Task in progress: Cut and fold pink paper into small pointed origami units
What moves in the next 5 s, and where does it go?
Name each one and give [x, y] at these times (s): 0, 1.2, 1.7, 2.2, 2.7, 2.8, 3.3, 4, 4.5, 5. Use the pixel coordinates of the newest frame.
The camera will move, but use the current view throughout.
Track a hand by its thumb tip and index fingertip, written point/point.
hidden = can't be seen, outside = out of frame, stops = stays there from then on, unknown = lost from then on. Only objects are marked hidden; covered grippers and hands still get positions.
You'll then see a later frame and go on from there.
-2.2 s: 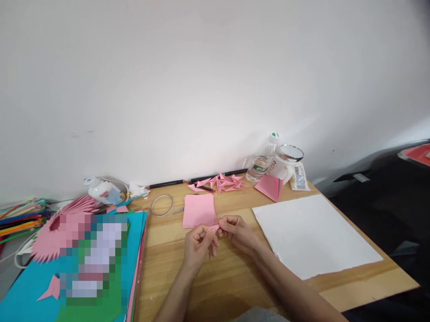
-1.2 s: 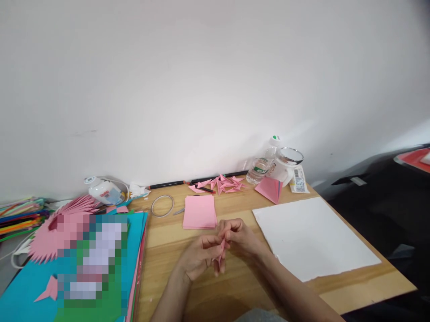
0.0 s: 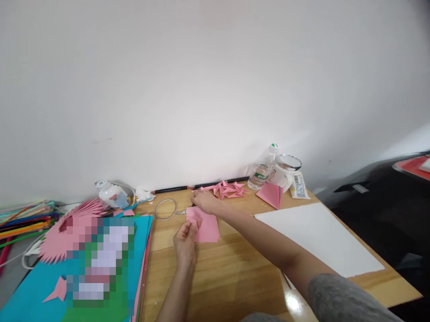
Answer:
small folded pink origami unit: [194, 219] [206, 230] [209, 224] [209, 222] [211, 228] [211, 229] [212, 233] stops
black-handled scissors: [187, 210] [237, 242] [243, 230] [247, 230] [244, 224] [245, 222] [245, 220] stops
left hand: [199, 222]/[197, 222] [218, 232]/[217, 231] [215, 225]/[215, 221] [216, 223]/[216, 221] [214, 229]/[217, 221] [213, 230]/[220, 229] [214, 235]/[217, 244] [213, 237]/[217, 246] [219, 235]/[219, 246] [220, 233]/[219, 236]
right hand: [197, 202]/[195, 205] [241, 236]/[231, 237] [249, 222]/[232, 223] [241, 242]/[233, 211] [253, 221]/[234, 216] [254, 220]/[235, 214] [257, 214]/[235, 212] [262, 211]/[237, 214] [265, 210]/[237, 213] [262, 211]/[240, 213]

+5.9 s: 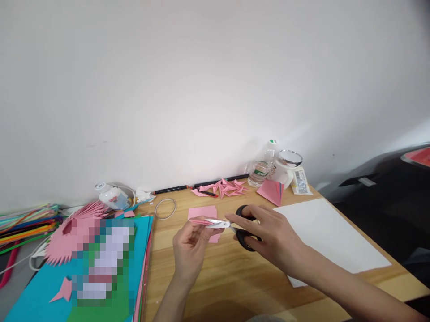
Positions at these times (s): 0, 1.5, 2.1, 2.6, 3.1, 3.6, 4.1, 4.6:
small folded pink origami unit: [207, 224] [210, 227] [211, 227] [219, 231] stops
black-handled scissors: [233, 226] [236, 230] [237, 229] [236, 228] [236, 228] [237, 229] [240, 222] [242, 225]
left hand: [211, 226]/[213, 224] [215, 228]/[216, 225] [218, 228]/[220, 229] [224, 230]/[225, 229] [226, 230]/[229, 231] [227, 231]/[229, 237] [225, 231]/[226, 233] [225, 229]/[224, 228]

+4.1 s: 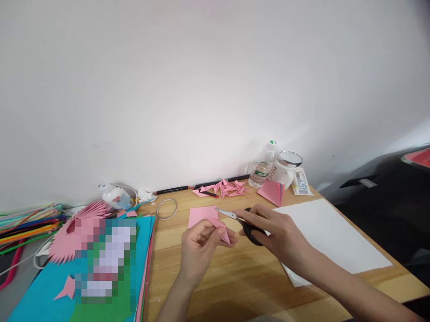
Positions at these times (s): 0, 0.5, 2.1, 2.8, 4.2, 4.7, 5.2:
small folded pink origami unit: [221, 231] [223, 230] [212, 219] [226, 214] hidden hidden hidden
black-handled scissors: [241, 221] [243, 223] hidden hidden [244, 209] stops
pink square paper sheet: [204, 220] [204, 220] [204, 220] [204, 220] [195, 222] [202, 217] [201, 222]
left hand: [226, 229]/[227, 232] [226, 227]/[225, 227] [217, 220]/[208, 215] [213, 226]/[207, 219] [199, 224]/[204, 221] [204, 222]/[195, 211] [197, 218]/[198, 217]
right hand: [255, 224]/[232, 214] [248, 230]/[231, 217] unknown

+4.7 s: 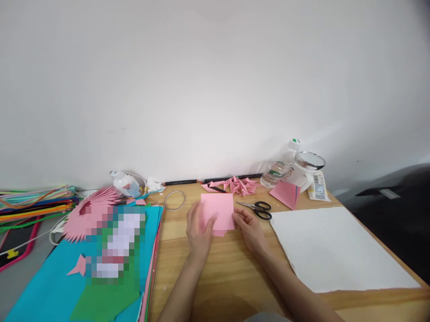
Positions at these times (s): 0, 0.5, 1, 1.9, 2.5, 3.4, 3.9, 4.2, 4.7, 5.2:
pink square paper sheet: [217, 212] [215, 216] [215, 213] [224, 218] [223, 223] stops
left hand: [213, 217]/[205, 204] [206, 212]/[207, 211] [206, 211]/[203, 207] [220, 222]/[215, 205] [216, 216]/[216, 213] [215, 215]/[214, 214] [214, 215]/[213, 215] stops
right hand: [233, 214]/[230, 210] [227, 220]/[224, 214] [230, 228]/[220, 217] [226, 223]/[234, 208] [226, 221]/[228, 220] [226, 221]/[228, 221] [226, 221]/[229, 220] [231, 215]/[234, 221] stops

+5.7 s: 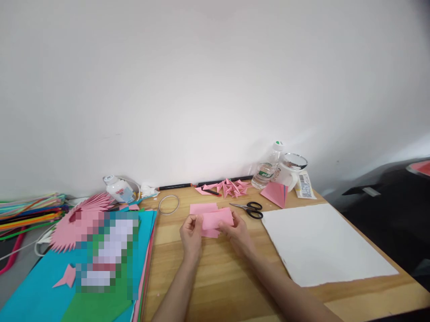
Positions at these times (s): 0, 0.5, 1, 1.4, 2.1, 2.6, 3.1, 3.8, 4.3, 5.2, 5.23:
pink square paper sheet: [216, 219] [226, 222] [222, 218] [223, 216] [219, 230] [221, 237] [222, 238] stops
left hand: [203, 216]/[203, 222] [212, 219]/[210, 226] [210, 218]/[207, 223] [214, 218]/[212, 221] [223, 225]/[219, 230] [221, 222]/[219, 230] [223, 223]/[222, 232] stops
right hand: [219, 222]/[219, 214] [215, 226]/[216, 221] [217, 225]/[219, 217] [219, 225]/[221, 216] [225, 232]/[223, 229] [227, 238]/[225, 234] [226, 225]/[227, 228] [226, 227]/[231, 230] stops

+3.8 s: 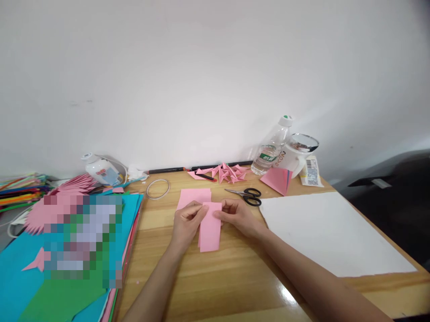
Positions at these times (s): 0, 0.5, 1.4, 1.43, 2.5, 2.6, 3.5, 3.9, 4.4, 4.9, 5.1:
pink square paper sheet: [211, 226] [211, 226] [211, 228] [211, 227] [216, 229] [213, 228] [224, 234] [213, 224] [209, 218] stops
left hand: [210, 208]/[208, 220] [211, 208]/[208, 221] [211, 209]/[209, 220] [211, 209]/[209, 220] [209, 208]/[208, 220] [208, 208]/[208, 218] [214, 212]/[213, 221] [201, 203]/[202, 210] [212, 208]/[209, 216] [210, 207]/[207, 220] [208, 207]/[205, 220]
right hand: [214, 214]/[221, 217] [214, 214]/[220, 217] [214, 217]/[221, 218] [214, 217]/[221, 218] [218, 205]/[224, 212] [217, 205]/[222, 213] [215, 215]/[219, 220] [218, 214]/[224, 219] [216, 210]/[220, 217] [215, 212]/[221, 219] [216, 213]/[223, 220]

